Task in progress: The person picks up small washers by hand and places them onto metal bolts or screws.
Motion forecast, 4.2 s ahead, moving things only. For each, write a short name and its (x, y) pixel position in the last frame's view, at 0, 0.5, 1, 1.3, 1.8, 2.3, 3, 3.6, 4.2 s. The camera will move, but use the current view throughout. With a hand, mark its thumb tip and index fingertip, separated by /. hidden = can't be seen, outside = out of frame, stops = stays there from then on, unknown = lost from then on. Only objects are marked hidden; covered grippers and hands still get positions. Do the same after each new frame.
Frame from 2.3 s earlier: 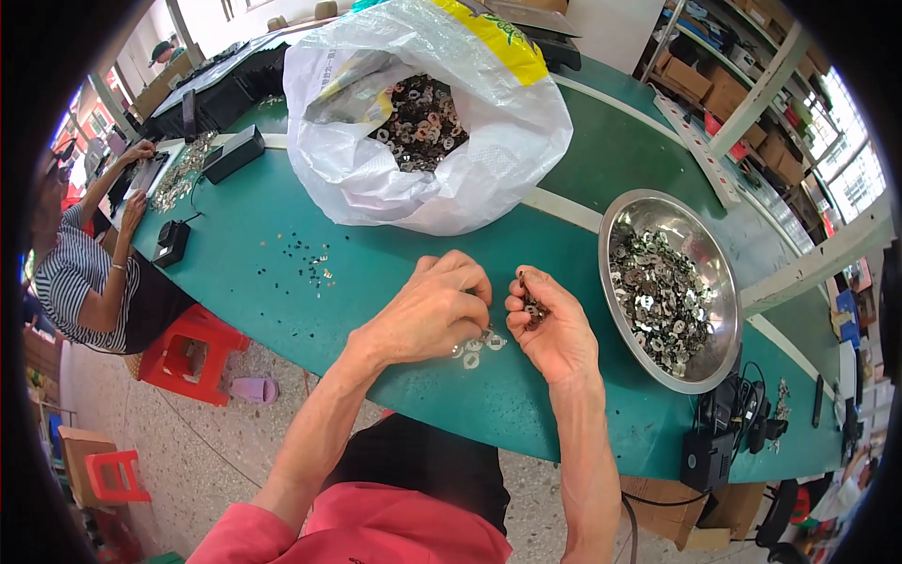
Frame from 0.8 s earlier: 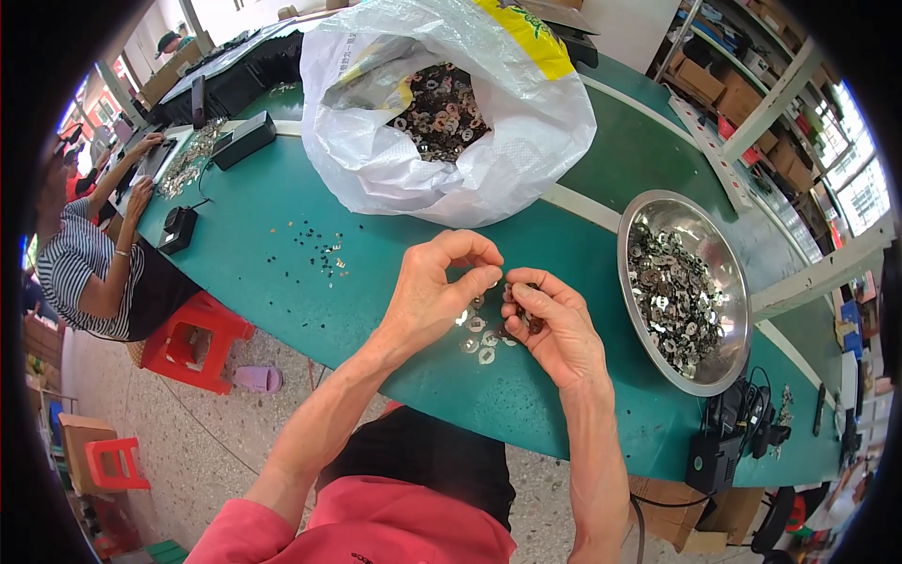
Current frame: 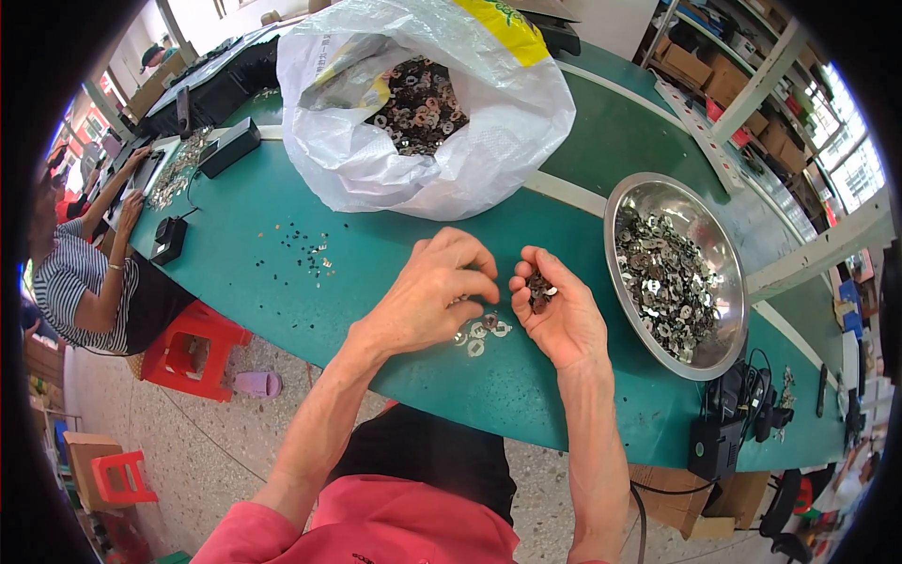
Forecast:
handful of small metal washers: (540, 290) (533, 295) (514, 306) (548, 289) (540, 291) (514, 299) (536, 292) (507, 307) (512, 297)
left hand: (475, 313)/(486, 302) (476, 296)/(479, 289) (505, 290)/(511, 279) (489, 295)/(496, 284) (485, 294)/(486, 290) (476, 272)/(479, 263) (478, 336)/(479, 325) (500, 290)/(497, 280) (499, 275)/(508, 269)
right hand: (547, 252)/(530, 254) (539, 257)/(521, 258) (526, 254)/(499, 266) (561, 249)/(535, 255) (551, 251)/(527, 257) (499, 275)/(490, 270) (532, 265)/(523, 255) (515, 262)/(491, 270) (522, 256)/(504, 261)

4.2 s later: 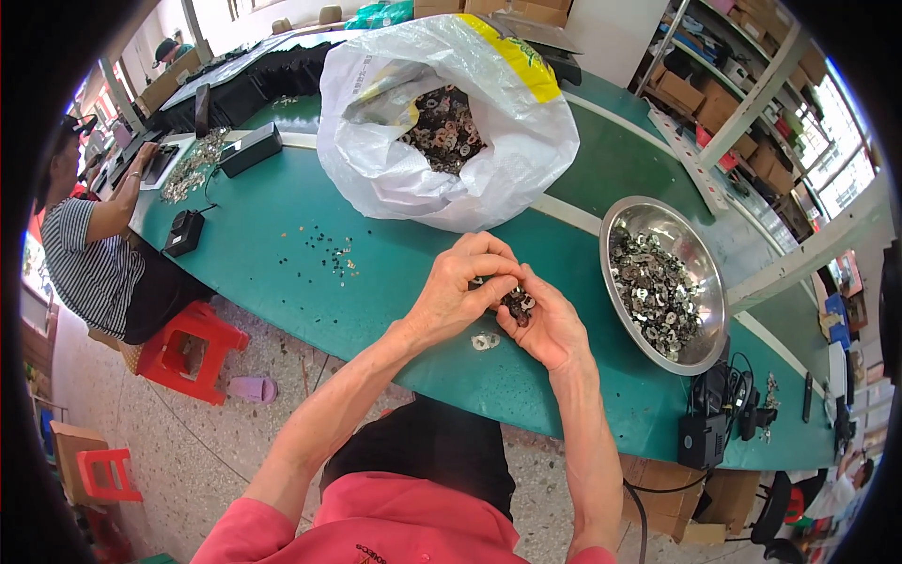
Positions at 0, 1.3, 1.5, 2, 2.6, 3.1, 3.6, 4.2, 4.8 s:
handful of small metal washers: (519, 303) (465, 293) (461, 297) (464, 293) (474, 297) (490, 289) (503, 290) (525, 270) (511, 276)
left hand: (510, 282)/(518, 277) (466, 234)/(468, 222) (468, 235)/(472, 223) (471, 241)/(478, 229) (468, 267)/(475, 261) (471, 281)/(479, 268) (474, 289)/(478, 285) (473, 274)/(476, 270) (486, 271)/(487, 264)
right hand: (529, 266)/(513, 271) (468, 359)/(487, 297) (448, 317)/(472, 266) (468, 304)/(470, 272) (489, 290)/(488, 283) (505, 280)/(504, 269) (510, 298)/(509, 281) (531, 269)/(522, 258) (518, 272)/(510, 262)

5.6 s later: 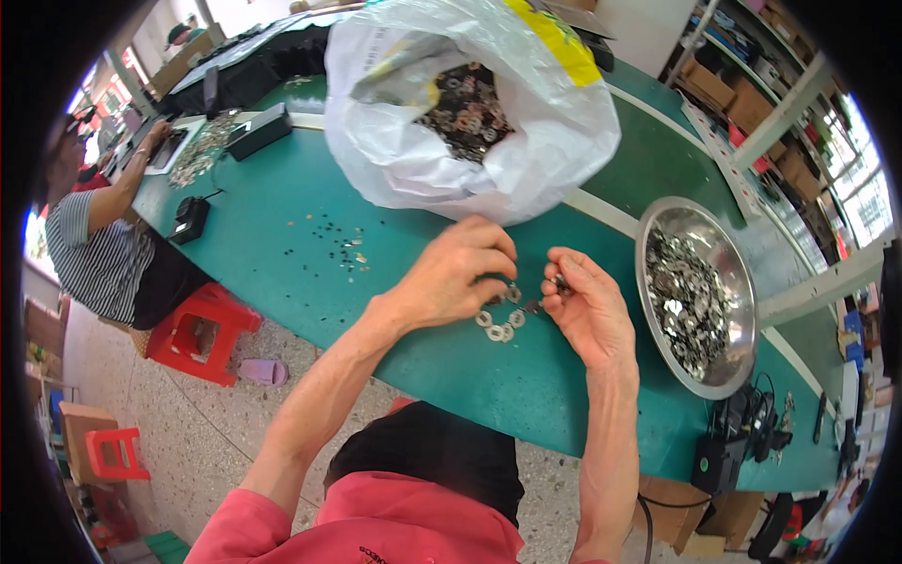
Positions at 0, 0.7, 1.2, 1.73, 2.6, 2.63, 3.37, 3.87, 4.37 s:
left hand: (500, 288)/(505, 276) (518, 294)/(515, 288) (529, 280)/(532, 274) (508, 298)/(509, 289) (506, 293)/(507, 292) (508, 293)/(509, 292) (498, 296)/(504, 287) (498, 297)/(503, 288) (505, 296)/(512, 286)
right hand: (569, 260)/(553, 256) (562, 270)/(555, 267) (535, 287)/(536, 271) (562, 276)/(559, 261) (566, 276)/(561, 264) (565, 275)/(561, 264) (577, 277)/(566, 271) stops

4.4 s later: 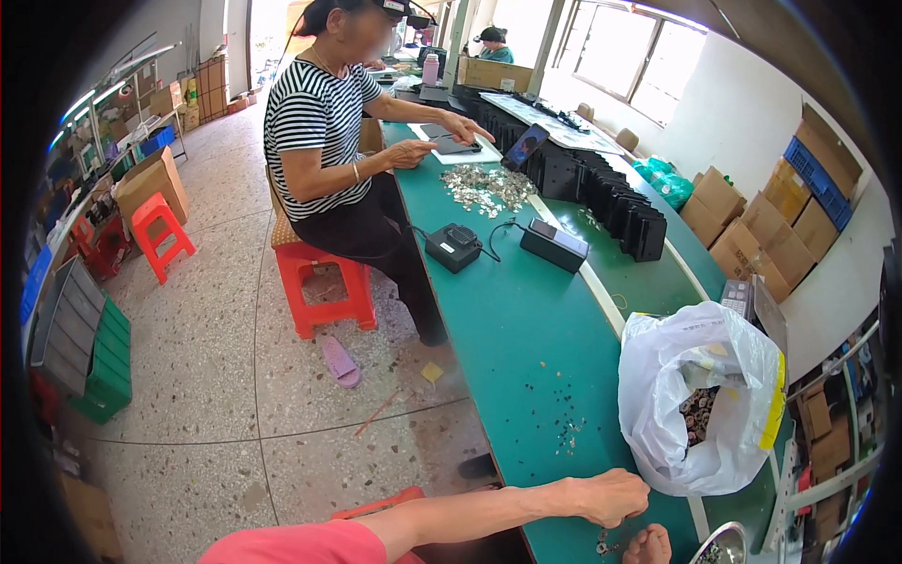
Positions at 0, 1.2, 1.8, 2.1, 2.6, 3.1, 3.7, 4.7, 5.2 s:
left hand: (609, 517)/(619, 514) (631, 517)/(638, 517) (630, 523)/(646, 522) (631, 522)/(649, 518) (629, 518)/(643, 517) (630, 514)/(641, 513) (636, 536)/(647, 535) (607, 536)/(611, 535) (634, 538)/(636, 535)

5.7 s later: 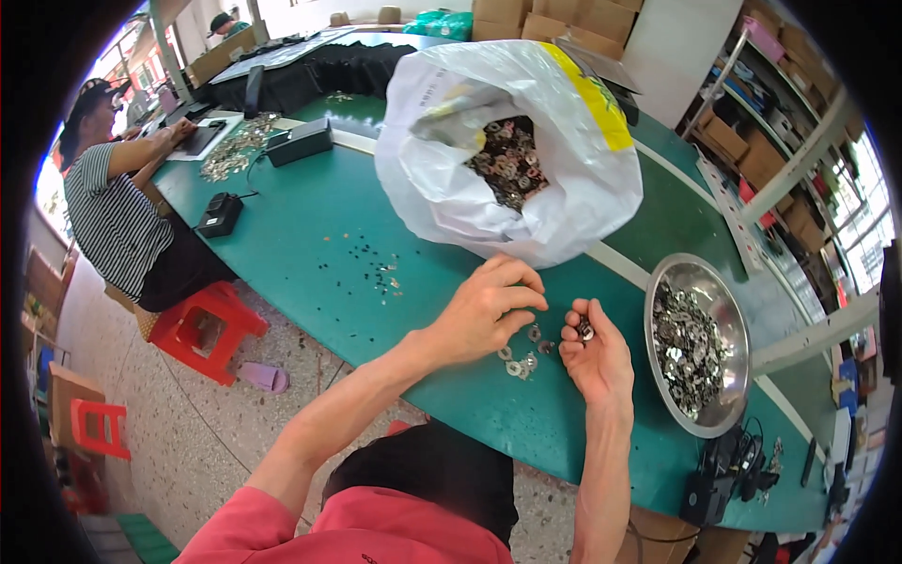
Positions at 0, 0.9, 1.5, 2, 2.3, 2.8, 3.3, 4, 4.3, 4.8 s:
handful of small metal washers: (584, 329) (555, 339) (555, 338) (554, 337) (557, 341) (573, 335) (575, 338) (555, 339) (553, 344) (589, 335)
left hand: (529, 320)/(540, 309) (532, 314)/(533, 310) (506, 313)/(513, 304) (528, 312)/(527, 307) (535, 323)/(548, 311) (497, 355)/(501, 346) (512, 348)/(517, 337) (542, 327)/(536, 321) (550, 332)/(542, 324) (533, 372)/(537, 356)
right hand: (597, 301)/(578, 306) (573, 305)/(549, 311) unknown

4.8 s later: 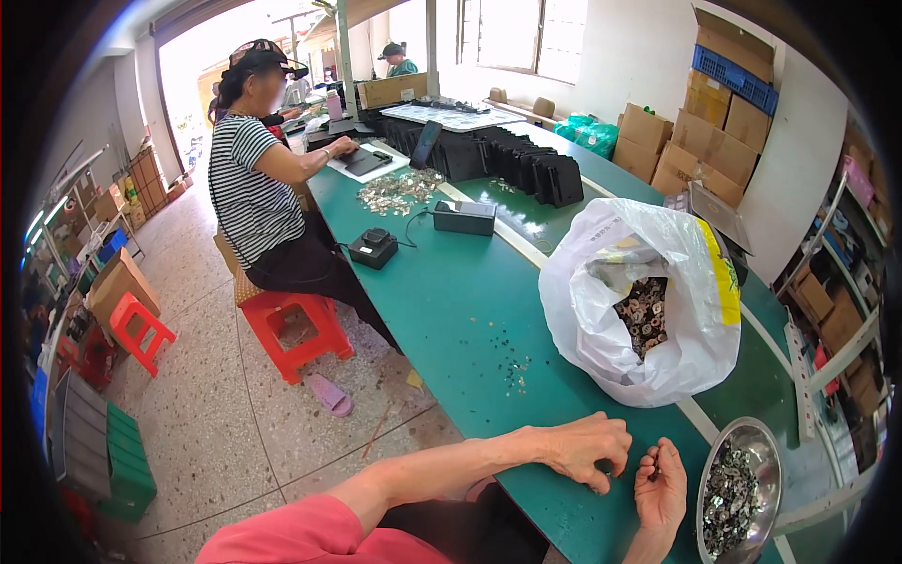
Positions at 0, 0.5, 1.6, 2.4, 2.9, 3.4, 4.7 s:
handful of small metal washers: (655, 468) (651, 468) (625, 461) (643, 461) (641, 460) (631, 468) (643, 473)
left hand: (602, 487)/(609, 475) (599, 488)/(592, 483) (636, 440)/(630, 436) (611, 452)/(624, 443) (597, 454)/(601, 450) (630, 449)/(633, 442) (640, 472)/(653, 460)
right hand: (667, 447)/(664, 441) (661, 448)/(658, 443) (644, 447)/(635, 442) (654, 447)/(649, 444) (652, 446)/(647, 440) (647, 446)/(636, 441) (657, 451)/(649, 440)

